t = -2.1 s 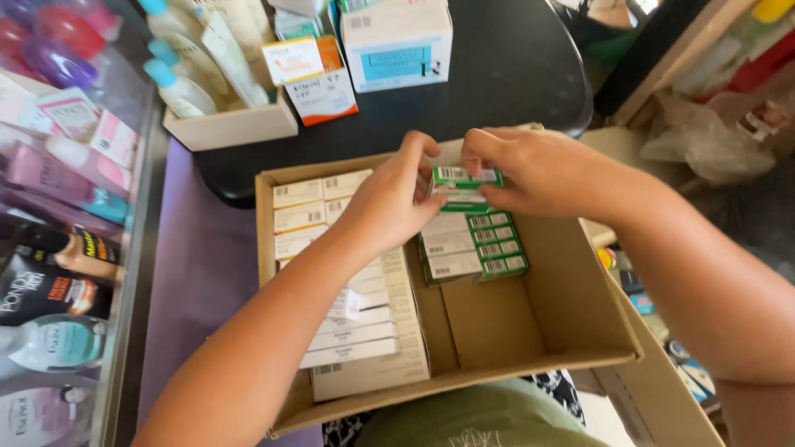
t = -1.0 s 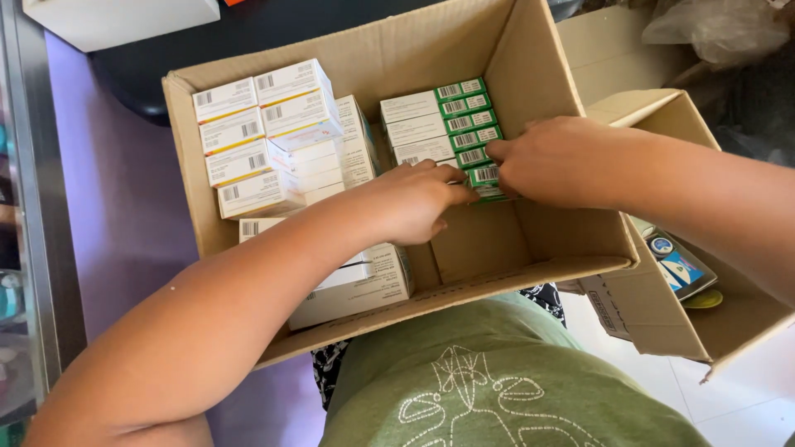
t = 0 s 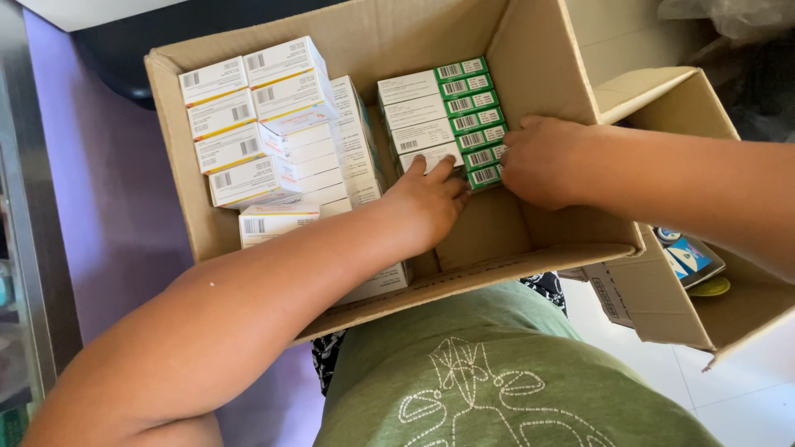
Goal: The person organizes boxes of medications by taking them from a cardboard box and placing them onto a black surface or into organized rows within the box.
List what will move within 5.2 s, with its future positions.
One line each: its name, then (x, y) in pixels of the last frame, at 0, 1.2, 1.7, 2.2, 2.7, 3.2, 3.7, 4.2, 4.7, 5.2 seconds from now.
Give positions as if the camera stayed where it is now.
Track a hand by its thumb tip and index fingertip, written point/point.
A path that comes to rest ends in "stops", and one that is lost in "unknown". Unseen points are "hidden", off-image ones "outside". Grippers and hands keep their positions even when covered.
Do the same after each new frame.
left hand: (442, 216)/(463, 191) (374, 139)/(394, 118) outside outside outside outside outside outside outside (352, 49)/outside
right hand: (533, 189)/(537, 182) (467, 137)/(431, 107) outside outside outside outside outside outside outside outside

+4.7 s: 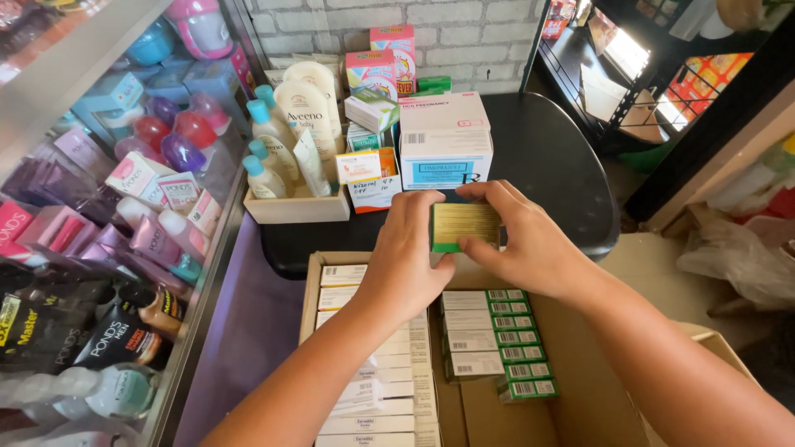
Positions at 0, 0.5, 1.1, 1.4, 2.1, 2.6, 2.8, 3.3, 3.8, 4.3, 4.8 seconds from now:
small green medicine box: (466, 227) (457, 260) (455, 260) (463, 239) (449, 234) (451, 233) (453, 228) (459, 233) (448, 237) stops
left hand: (449, 257)/(438, 196) (455, 293)/(437, 240) (457, 293)/(435, 240) (453, 265)/(432, 223) (439, 249)/(432, 225) (443, 248)/(431, 222) (435, 243)/(422, 208) (443, 250)/(430, 216) (434, 247)/(432, 218) (433, 244)/(425, 213) (434, 245)/(423, 206)
right hand: (463, 243)/(465, 193) (457, 261)/(450, 234) (455, 272)/(444, 238) (456, 258)/(461, 222) (461, 249)/(460, 221) (468, 247)/(465, 215) (473, 240)/(482, 210) (463, 248)/(470, 222) (457, 256)/(464, 226) (457, 255)/(464, 227) (452, 269)/(461, 226)

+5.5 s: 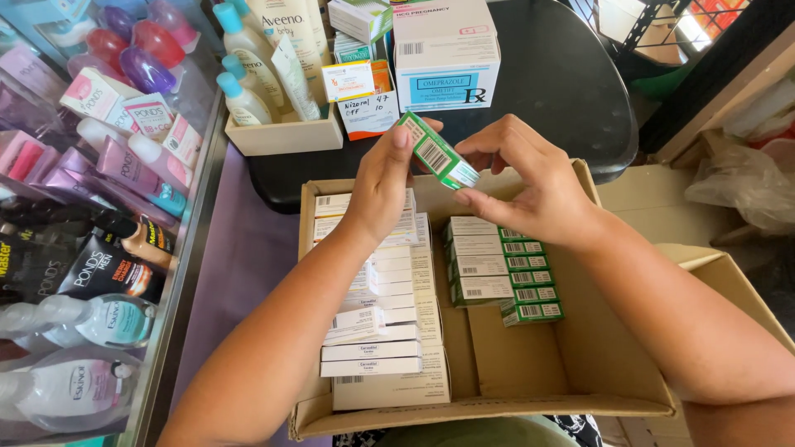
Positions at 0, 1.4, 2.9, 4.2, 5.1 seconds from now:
small green medicine box: (437, 151) (470, 137) (481, 149) (546, 314) (535, 330)
left hand: (400, 132)/(436, 132) (440, 155)/(419, 121) (471, 190)/(462, 146) (524, 324)/(524, 318) (511, 353)/(523, 354)
right hand: (462, 196)/(466, 151) (492, 158)/(505, 114) (493, 175)/(518, 121) (580, 327)/(575, 320) (577, 340)/(578, 339)

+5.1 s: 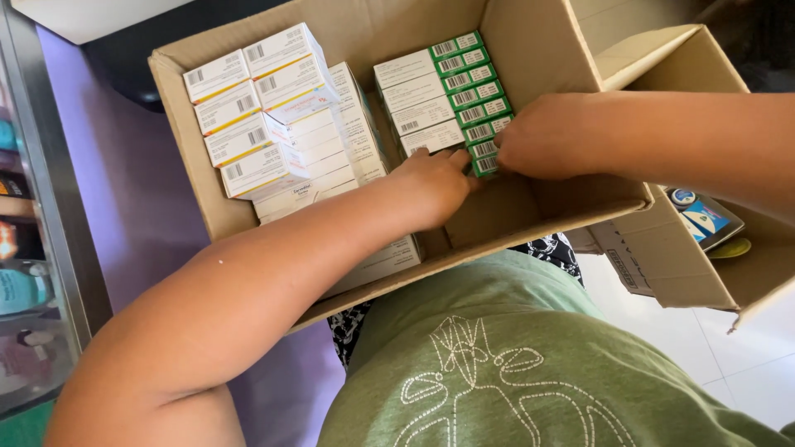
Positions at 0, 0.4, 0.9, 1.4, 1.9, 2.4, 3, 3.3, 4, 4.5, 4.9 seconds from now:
left hand: (455, 195)/(470, 193) (452, 202)/(485, 184) (443, 196)/(469, 188) (423, 192)/(448, 173) (418, 137)/(424, 116) outside outside outside outside outside outside
right hand: (525, 162)/(528, 161) (530, 165)/(526, 161) (548, 171)/(548, 163) (520, 177)/(503, 171) (476, 118)/(439, 102) outside outside outside outside outside outside

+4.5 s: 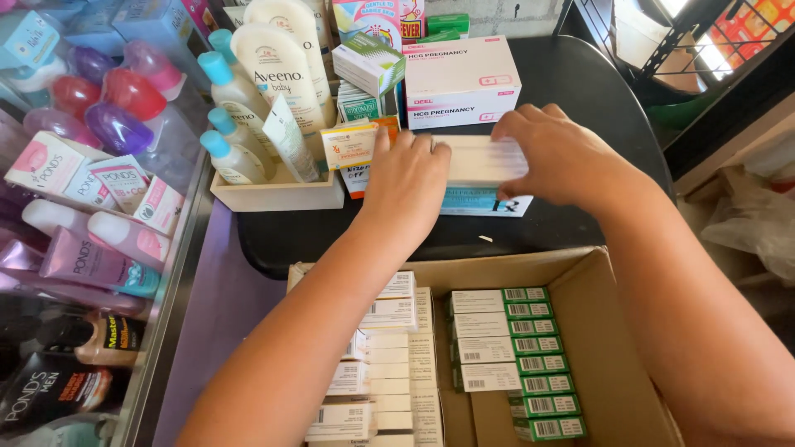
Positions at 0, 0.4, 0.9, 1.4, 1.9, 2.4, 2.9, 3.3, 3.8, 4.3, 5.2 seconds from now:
white and blue Omeprazole box: (475, 174) (468, 184) (463, 233) (463, 233) hidden hidden hidden hidden hidden hidden hidden
small white-topped medicine box: (491, 377) (491, 377) (491, 377) (491, 377) (491, 377) (491, 377) (491, 377) (491, 377) (491, 377) (491, 377) (505, 393)
left hand: (433, 166)/(438, 156) (429, 193)/(431, 179) (379, 316)/(395, 282) (370, 416)/(368, 383) outside/(354, 432) outside/(360, 442) (439, 411)/(448, 391) (462, 373)/(462, 359) (469, 384)/(466, 380) (463, 435)/(467, 399) outside/(462, 409)
right hand: (505, 198)/(499, 140) (505, 209)/(495, 154) (454, 333)/(436, 289) (414, 421)/(396, 377) outside/(391, 445) outside (502, 407)/(487, 361) (539, 365)/(524, 330) (552, 406)/(523, 370) (573, 445)/(529, 411) outside/(522, 422)

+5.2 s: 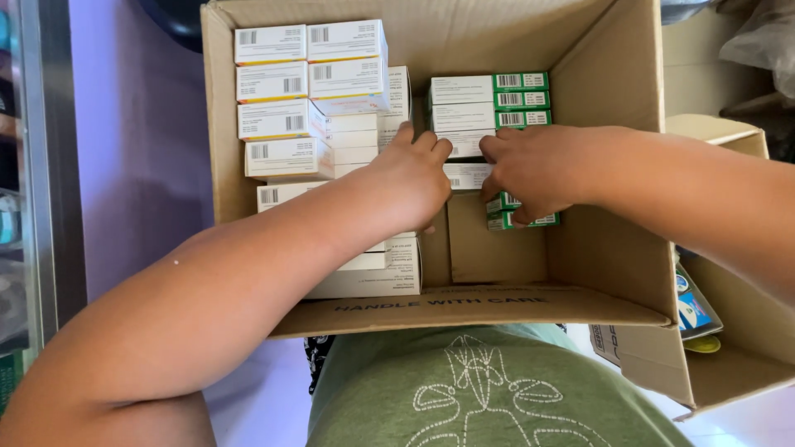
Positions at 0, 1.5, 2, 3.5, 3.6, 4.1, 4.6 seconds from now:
small white-topped medicine box: (468, 176) (462, 215) stops
small white-topped medicine box: (466, 144) (471, 144) (471, 146) (471, 187) stops
small white-topped medicine box: (463, 117) (463, 117) (463, 117) (463, 117) (463, 117) (461, 124) (473, 140)
left hand: (423, 230)/(422, 196) (431, 195)/(438, 154) (423, 201)/(433, 156) (430, 148)/(435, 134) (429, 147)/(434, 132) (425, 151)/(426, 143) (427, 168)/(443, 141)
right hand: (521, 230)/(482, 206) (501, 175)/(487, 139) (504, 180)/(491, 137) (506, 154)/(490, 109) (508, 153)/(492, 107) (497, 162)/(489, 118) (494, 170)/(482, 124)

